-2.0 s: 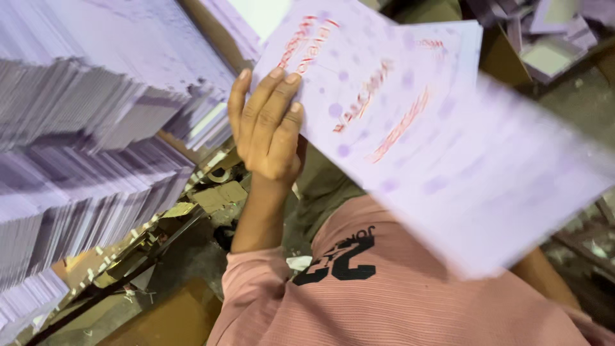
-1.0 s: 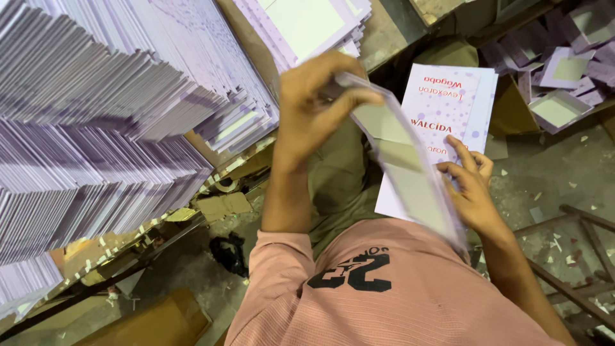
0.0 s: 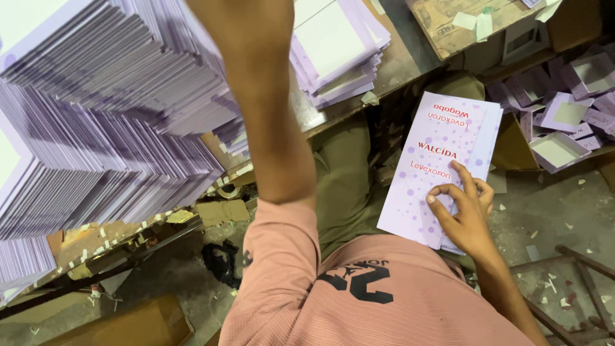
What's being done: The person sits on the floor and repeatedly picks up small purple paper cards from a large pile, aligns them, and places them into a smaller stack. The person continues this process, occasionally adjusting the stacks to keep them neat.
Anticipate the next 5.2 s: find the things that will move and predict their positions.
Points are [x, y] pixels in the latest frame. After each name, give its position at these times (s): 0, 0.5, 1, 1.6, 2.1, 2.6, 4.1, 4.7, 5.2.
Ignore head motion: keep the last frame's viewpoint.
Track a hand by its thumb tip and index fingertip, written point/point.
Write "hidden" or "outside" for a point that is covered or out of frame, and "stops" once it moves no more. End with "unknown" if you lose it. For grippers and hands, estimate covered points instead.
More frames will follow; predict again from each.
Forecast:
thick stack of purple cards: [439, 163] [439, 167] [448, 172] [466, 159] [482, 194] outside outside outside outside
right hand: [427, 203]/[431, 198] [423, 206]/[431, 198] [455, 197]/[466, 185] [460, 203]/[489, 171] [441, 222]/[463, 199] outside [516, 16]/outside [507, 14]/outside [500, 12]/outside

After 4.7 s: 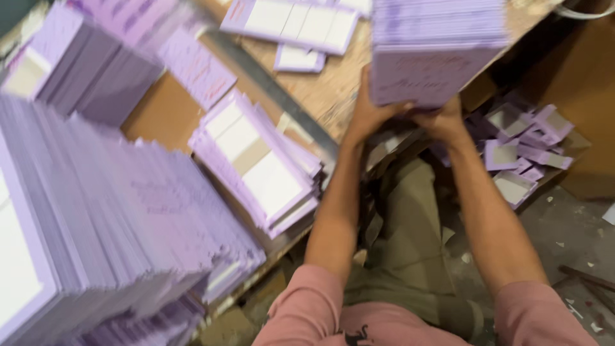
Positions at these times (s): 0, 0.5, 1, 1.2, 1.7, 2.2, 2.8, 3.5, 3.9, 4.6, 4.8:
thick stack of purple cards: [434, 53] [364, 34] outside outside outside outside outside outside outside outside outside
left hand: [412, 105]/[383, 60] [402, 97]/[369, 57] [403, 77]/[362, 33] [388, 70]/[350, 39] [376, 58]/[339, 43] [375, 57]/[340, 48] [370, 42]/[340, 38] [367, 45]/[338, 62] [359, 33]/[339, 42] [373, 38]/[353, 46] [373, 38]/[351, 47]
right hand: [401, 106]/[412, 84] [396, 104]/[405, 84] [399, 106]/[397, 98] [379, 101]/[388, 81] [370, 96]/[396, 49] [366, 92]/[393, 42] [370, 78]/[394, 29] [367, 59]/[392, 27] [375, 47]/[391, 16] [400, 29]/[411, 24] [402, 23]/[410, 22]

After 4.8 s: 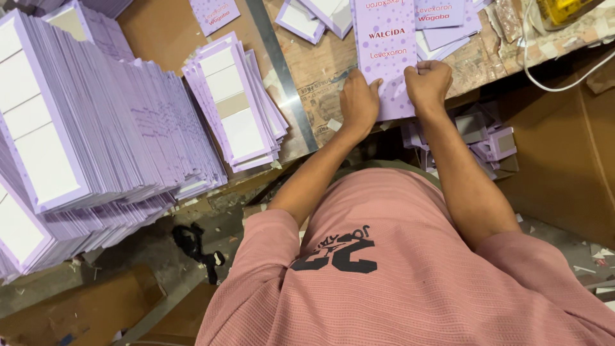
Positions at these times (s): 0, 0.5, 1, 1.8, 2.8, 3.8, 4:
thick stack of purple cards: [386, 53] [386, 51] [385, 51] [369, 54] stops
thin bunch of purple cards: hidden hidden hidden [402, 59] [405, 65] [434, 63] [431, 67]
left hand: [379, 82]/[362, 79] [380, 82]/[362, 84] [378, 85]/[363, 85] [390, 94]/[391, 95] [379, 61]/[387, 66] [192, 96]/[175, 78] [187, 103]/[175, 87]
right hand: [410, 69]/[417, 69] [410, 72]/[414, 77] [413, 66]/[419, 67] [385, 78]/[433, 64] [382, 112]/[438, 46] [459, 76]/[409, 53] [456, 76]/[407, 60]

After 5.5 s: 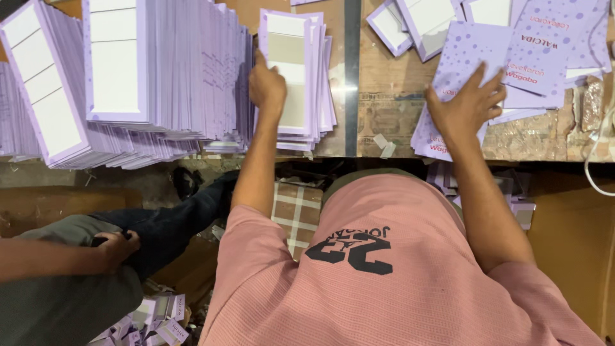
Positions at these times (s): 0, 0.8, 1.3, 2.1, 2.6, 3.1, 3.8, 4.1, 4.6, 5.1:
thin bunch of purple cards: hidden [510, 88] [512, 83] [498, 83] [446, 83] [436, 85] [446, 90] [428, 90] [416, 90] [391, 87]
purple card with two brown panels: [285, 72] [307, 64] [307, 64] hidden hidden hidden hidden hidden hidden hidden
left hand: [274, 69]/[256, 46] [492, 86]/[491, 74] [504, 85]/[504, 62] [275, 65]/[272, 43] [436, 85]/[411, 46] [436, 79]/[414, 44] [315, 60]/[295, 49] [394, 79]/[380, 44] [410, 80]/[393, 37] [381, 72]/[375, 44]
right hand: [429, 93]/[488, 66] [500, 109]/[511, 74] [508, 114]/[506, 73] [524, 105]/[476, 67] [452, 109]/[437, 66] [436, 116]/[438, 78] [453, 117]/[439, 77] [436, 115]/[428, 82] [417, 122]/[415, 83] [387, 115]/[393, 73]

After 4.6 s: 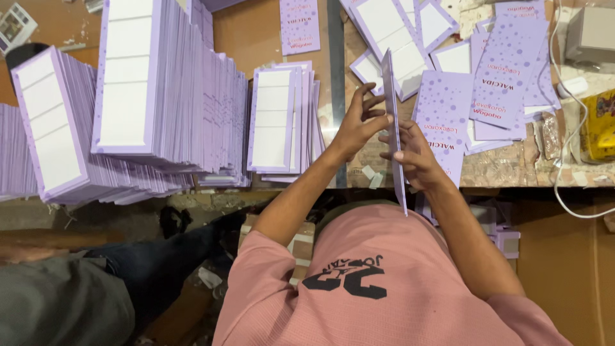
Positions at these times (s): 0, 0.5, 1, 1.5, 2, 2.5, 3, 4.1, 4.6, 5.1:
thin bunch of purple cards: [395, 130] [359, 122] [342, 119] [361, 122] [388, 101] [369, 111] [334, 155] [276, 120] [285, 101] [285, 101]
purple card with white panels: hidden hidden hidden [343, 121] [288, 94] [268, 115] [268, 115] hidden hidden hidden
small bunch of purple cards: hidden hidden hidden hidden hidden hidden hidden hidden [462, 120] [447, 108]
left hand: [389, 120]/[372, 86] [364, 114]/[357, 91] [357, 112]/[347, 86] [364, 112]/[338, 82] [287, 111]/[266, 84] [295, 123]/[283, 105] [321, 139]/[340, 113] [274, 132]/[246, 123] [297, 123]/[280, 107] [443, 152]/[434, 132]
right hand: [398, 156]/[393, 124] [371, 151]/[373, 115] [359, 152]/[366, 116] [374, 147]/[377, 118] [419, 130]/[393, 98] [398, 126]/[370, 111] [354, 154]/[340, 145] [407, 142]/[458, 113] [448, 129]/[478, 104] [451, 126]/[425, 110]

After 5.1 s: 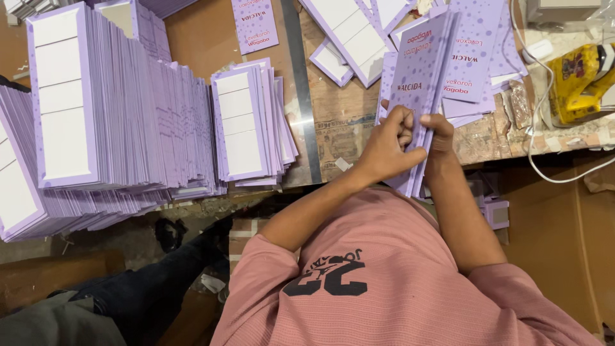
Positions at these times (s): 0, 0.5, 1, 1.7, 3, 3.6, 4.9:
small bunch of purple cards: [419, 101] [413, 104] [402, 108] [418, 116] [375, 120] [380, 115] [374, 124]
purple card with brown stripe: hidden hidden hidden [239, 113] [240, 129] [240, 129] hidden
purple card with brown stripe: hidden hidden hidden hidden hidden [342, 119] [236, 122]
left hand: [419, 148]/[408, 128] [401, 148]/[390, 129] [392, 132]/[381, 117] [226, 125]/[214, 107] [375, 144]/[364, 109] [342, 117]/[332, 99] [220, 166]/[227, 171]
right hand: [425, 119]/[400, 102] [409, 126]/[411, 78] [396, 132]/[411, 79] [431, 119]/[408, 83] [374, 132]/[372, 93] [382, 135]/[381, 89] [375, 139]/[366, 102]

